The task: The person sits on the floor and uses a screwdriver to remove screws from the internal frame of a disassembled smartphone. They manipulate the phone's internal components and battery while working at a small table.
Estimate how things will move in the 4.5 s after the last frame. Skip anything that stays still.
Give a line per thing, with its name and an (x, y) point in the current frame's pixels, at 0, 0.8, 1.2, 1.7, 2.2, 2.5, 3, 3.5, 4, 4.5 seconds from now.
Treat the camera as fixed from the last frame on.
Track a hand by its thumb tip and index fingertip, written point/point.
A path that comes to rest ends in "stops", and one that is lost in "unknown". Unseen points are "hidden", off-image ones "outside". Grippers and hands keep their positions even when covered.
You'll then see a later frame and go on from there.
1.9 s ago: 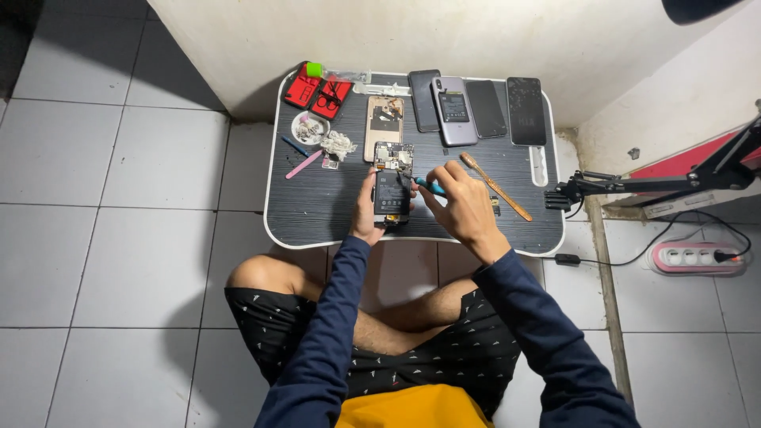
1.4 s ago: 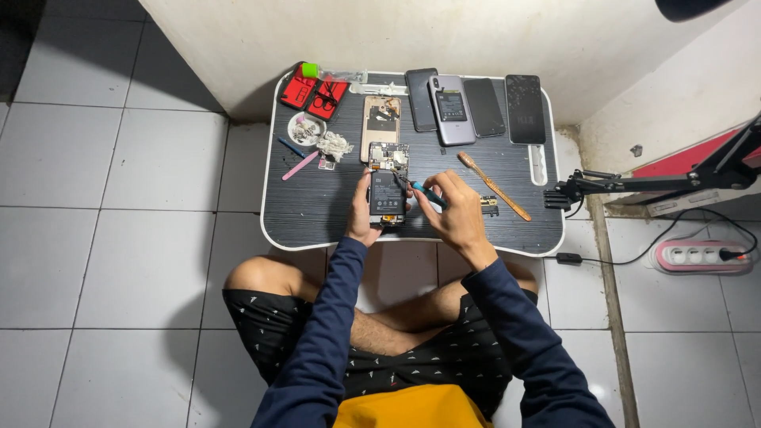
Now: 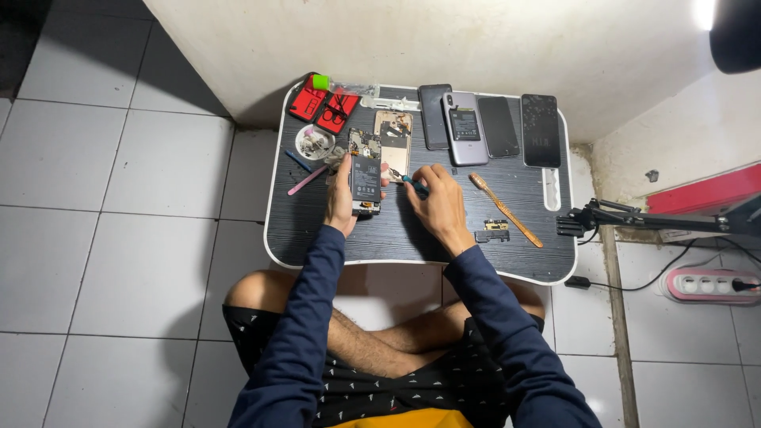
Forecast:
opened smartphone with exposed battery: (365, 172) (367, 172) (360, 171) (359, 170) (390, 196) (408, 208) (409, 212) (412, 216) stops
teal-handled screwdriver: (413, 183) (414, 184) (417, 185) (413, 183) (449, 219) (449, 229) (440, 228) (439, 233) (448, 228) (445, 222)
left hand: (348, 154)/(374, 159) (351, 153)/(378, 158) (343, 153)/(365, 155) (341, 152)/(365, 152) (369, 181)/(402, 176) (388, 192)/(425, 200) (387, 204)/(397, 197) (394, 206)/(415, 206) (398, 203)/(424, 211) (399, 205)/(424, 209)
right hand: (406, 185)/(414, 182) (408, 186)/(417, 183) (411, 187)/(420, 185) (407, 185)/(416, 183) (447, 217)/(452, 218) (445, 231)/(450, 228) (432, 226)/(434, 221) (434, 233)/(435, 227) (444, 228)/(442, 225) (438, 220)/(439, 216)

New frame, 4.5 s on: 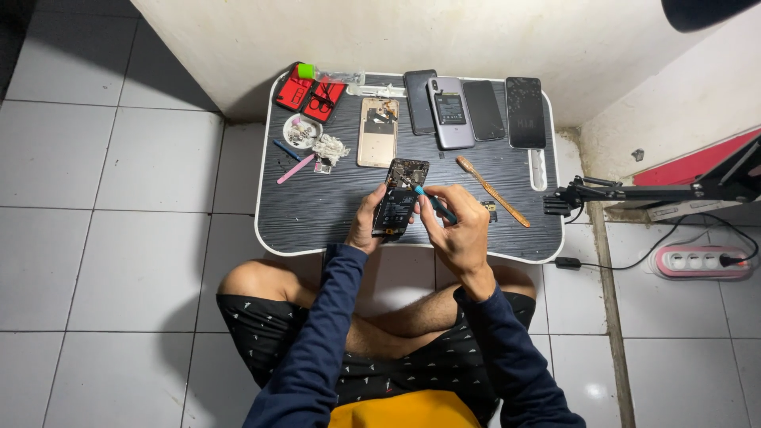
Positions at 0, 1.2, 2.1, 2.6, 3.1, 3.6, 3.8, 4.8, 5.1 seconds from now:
opened smartphone with exposed battery: (401, 197) (394, 200) (391, 197) (392, 197) (388, 194) stops
teal-handled screwdriver: (428, 199) (435, 180) (429, 172) (423, 169) (414, 160) (406, 153) (399, 146) stops
left hand: (385, 186)/(410, 191) (385, 184)/(411, 197) (380, 184)/(408, 198) (380, 182)/(409, 189) (373, 180)/(404, 185) (374, 179)/(404, 180) stops
right hand: (421, 197)/(422, 193) (421, 179)/(426, 180) (413, 175)/(436, 180) (419, 178)/(421, 162) (406, 153)/(417, 157) (395, 159)/(393, 147) (383, 139)/(409, 137) (389, 141)/(396, 141) (386, 146)/(398, 140)

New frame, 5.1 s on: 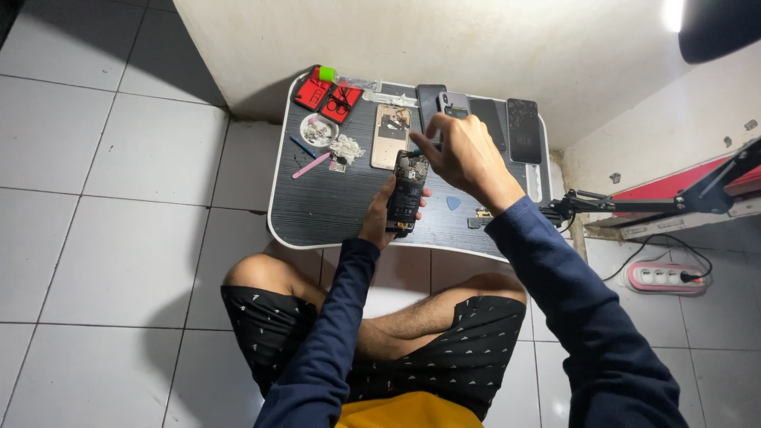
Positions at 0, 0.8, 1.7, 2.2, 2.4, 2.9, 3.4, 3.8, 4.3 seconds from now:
opened smartphone with exposed battery: (408, 191) (405, 193) (402, 190) (404, 191) (404, 191) (405, 191) (404, 191) (381, 176) (376, 151)
teal-handled screwdriver: (428, 147) (427, 154) (426, 158) (435, 163) stops
left hand: (395, 175)/(421, 178) (393, 176)/(419, 176) (389, 174)/(416, 176) (391, 175)/(417, 179) (391, 175)/(417, 179) (390, 174)/(415, 177) (394, 175)/(418, 177) (388, 154)/(391, 174) (388, 145)/(375, 147)
right hand: (417, 146)/(427, 143) (416, 155)/(421, 151) (416, 165)/(419, 155) (427, 168)/(428, 156) (427, 171)/(428, 157) (426, 169)/(428, 158) (423, 167)/(431, 162) (420, 150)/(427, 152) (425, 157)/(430, 151)

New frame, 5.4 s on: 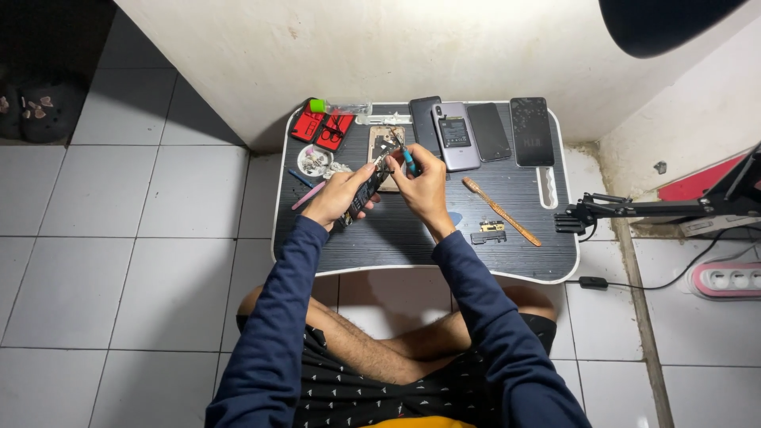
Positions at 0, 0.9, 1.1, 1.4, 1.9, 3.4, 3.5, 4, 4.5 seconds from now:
opened smartphone with exposed battery: (367, 188) (366, 192) (359, 194) (337, 196) (327, 205) (358, 206) (377, 207) (389, 219) (390, 220)
teal-handled screwdriver: (407, 156) (395, 154) (393, 157) (390, 163) (387, 166) (421, 188) (430, 200) (445, 224) (443, 219)
left hand: (378, 166)/(379, 183) (379, 171)/(375, 185) (372, 171)/(369, 187) (343, 172)/(350, 192) (329, 181)/(339, 192) (345, 191)/(375, 195) (359, 194)/(393, 196) (368, 206)/(408, 210) (368, 207)/(409, 212)
right hand: (385, 157)/(390, 157) (392, 159)/(393, 157) (392, 163)/(393, 158) (386, 171)/(391, 169) (387, 176)/(388, 170) (426, 181)/(417, 179) (435, 202)/(430, 195) (441, 228)/(441, 215) (440, 220)/(438, 213)

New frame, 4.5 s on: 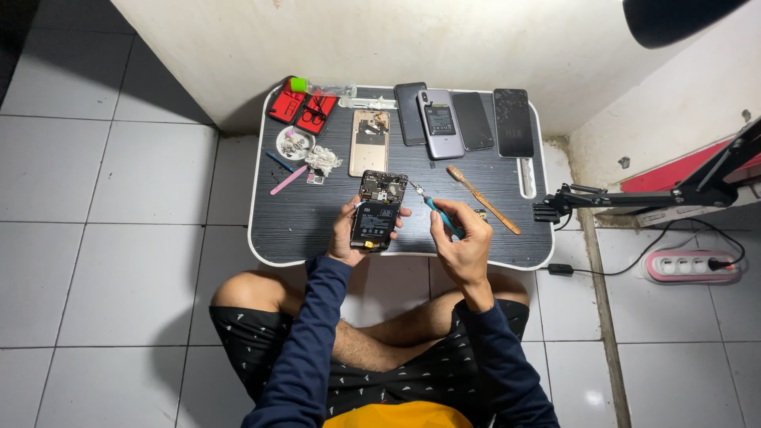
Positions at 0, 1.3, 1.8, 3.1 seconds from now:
teal-handled screwdriver: (436, 210) (435, 184) (435, 176) (427, 172)
left hand: (357, 196)/(398, 203) (372, 199)/(397, 198) (368, 197)/(396, 193) (363, 196)/(392, 190)
right hand: (434, 211)/(431, 205) (438, 187)/(448, 187) (429, 179)/(425, 167) (421, 176)/(418, 169)

